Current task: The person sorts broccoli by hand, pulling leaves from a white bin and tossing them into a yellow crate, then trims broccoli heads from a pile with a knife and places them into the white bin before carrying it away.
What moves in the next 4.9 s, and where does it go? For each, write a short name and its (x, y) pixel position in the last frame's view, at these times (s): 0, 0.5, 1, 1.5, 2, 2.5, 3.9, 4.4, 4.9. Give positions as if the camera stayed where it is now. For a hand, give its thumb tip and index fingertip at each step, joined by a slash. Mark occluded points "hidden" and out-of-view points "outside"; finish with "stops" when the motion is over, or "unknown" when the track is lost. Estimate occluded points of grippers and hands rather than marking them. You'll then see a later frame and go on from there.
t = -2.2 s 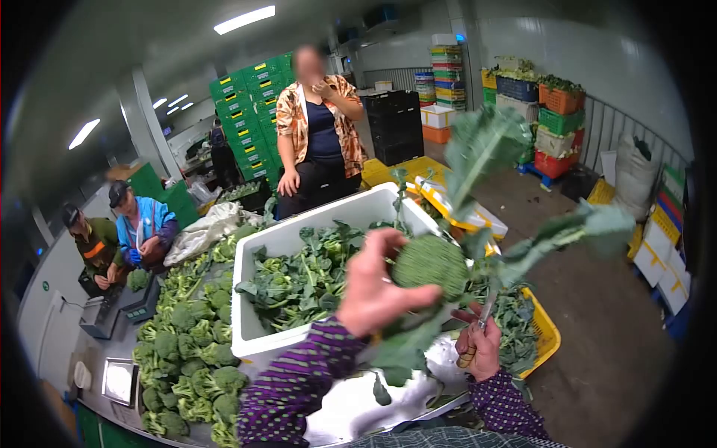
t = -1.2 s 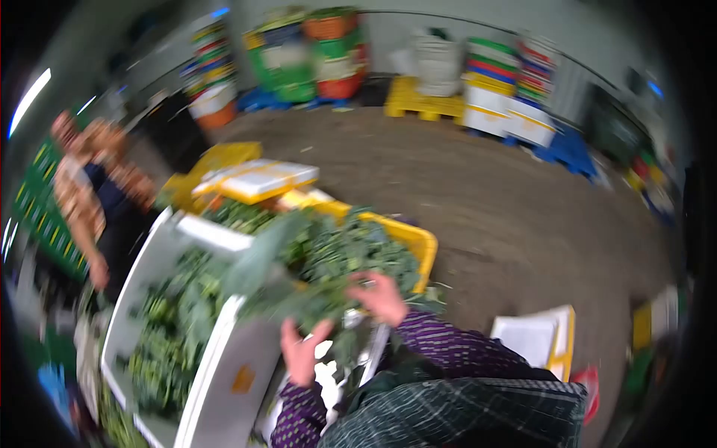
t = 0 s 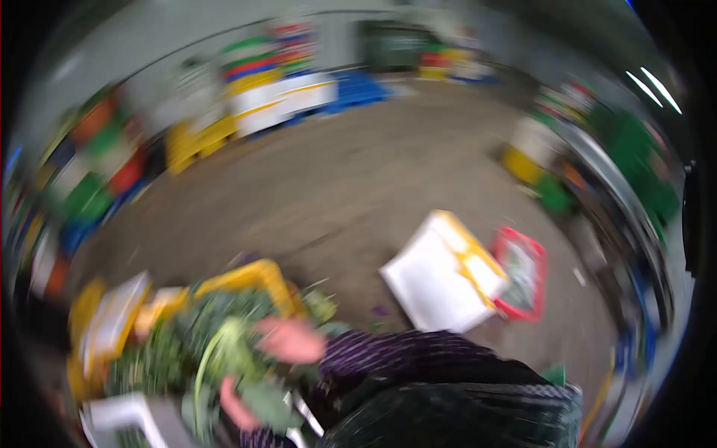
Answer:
broccoli head with leafy stalk: (233, 361) (213, 371) (190, 367) (190, 365) (182, 373) (200, 375) (215, 415) (225, 417) outside
curved knife with wooden handle: hidden hidden hidden hidden hidden hidden (170, 357) (175, 389) (207, 414)
left hand: (230, 377)/(235, 363) (202, 386)/(209, 379) (187, 378)/(197, 376) (189, 372)/(181, 368) (184, 380)/(167, 374) (195, 384)/(187, 370) (242, 427)/(235, 418) outside outside
right hand: (269, 353)/(254, 337) (223, 343)/(215, 338) (265, 309)/(264, 304) (180, 319)/(183, 312) (203, 332)/(197, 331) (209, 339)/(208, 335) (192, 382)/(194, 384) (200, 401)/(200, 417) (229, 430)/(228, 446)

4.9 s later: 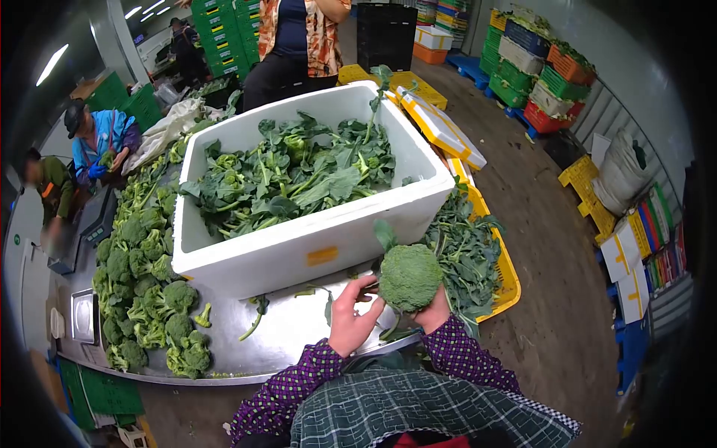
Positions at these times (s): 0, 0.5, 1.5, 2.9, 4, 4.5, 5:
broccoli head with leafy stalk: (410, 277) (383, 284) (348, 302) (158, 305) (158, 295) stops
curved knife with wooden handle: (450, 254) (424, 281) (385, 300) hidden (432, 272) (435, 173) (430, 178)
left hand: (383, 300)/(375, 278) (364, 311)/(354, 288) (325, 317)/(324, 299) (142, 316)/(141, 312) (174, 247)/(166, 230) (230, 190)/(225, 177) (222, 144)/(219, 138)
right hand: (428, 270)/(408, 263) (411, 277)/(395, 272) (371, 301)/(371, 298) (341, 306)/(342, 290) (414, 288)/(417, 290) (425, 175)/(435, 161) (416, 189)/(422, 177)

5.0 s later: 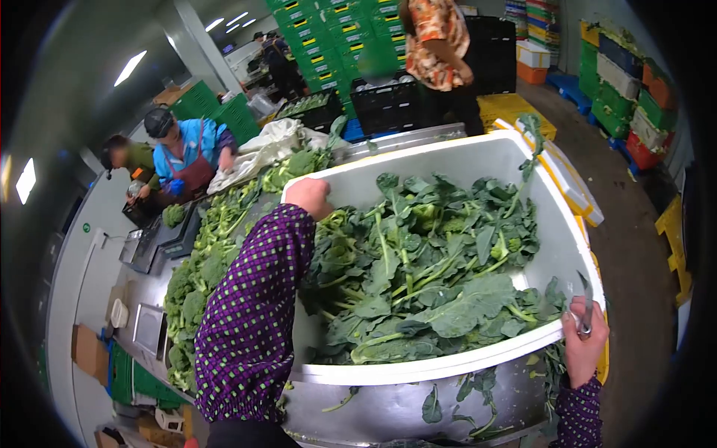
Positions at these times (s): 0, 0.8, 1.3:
large white foam bin: (437, 258) (444, 233) (433, 249)
left hand: (328, 207)/(324, 197) (351, 243)/(349, 243) (338, 264)/(329, 236)

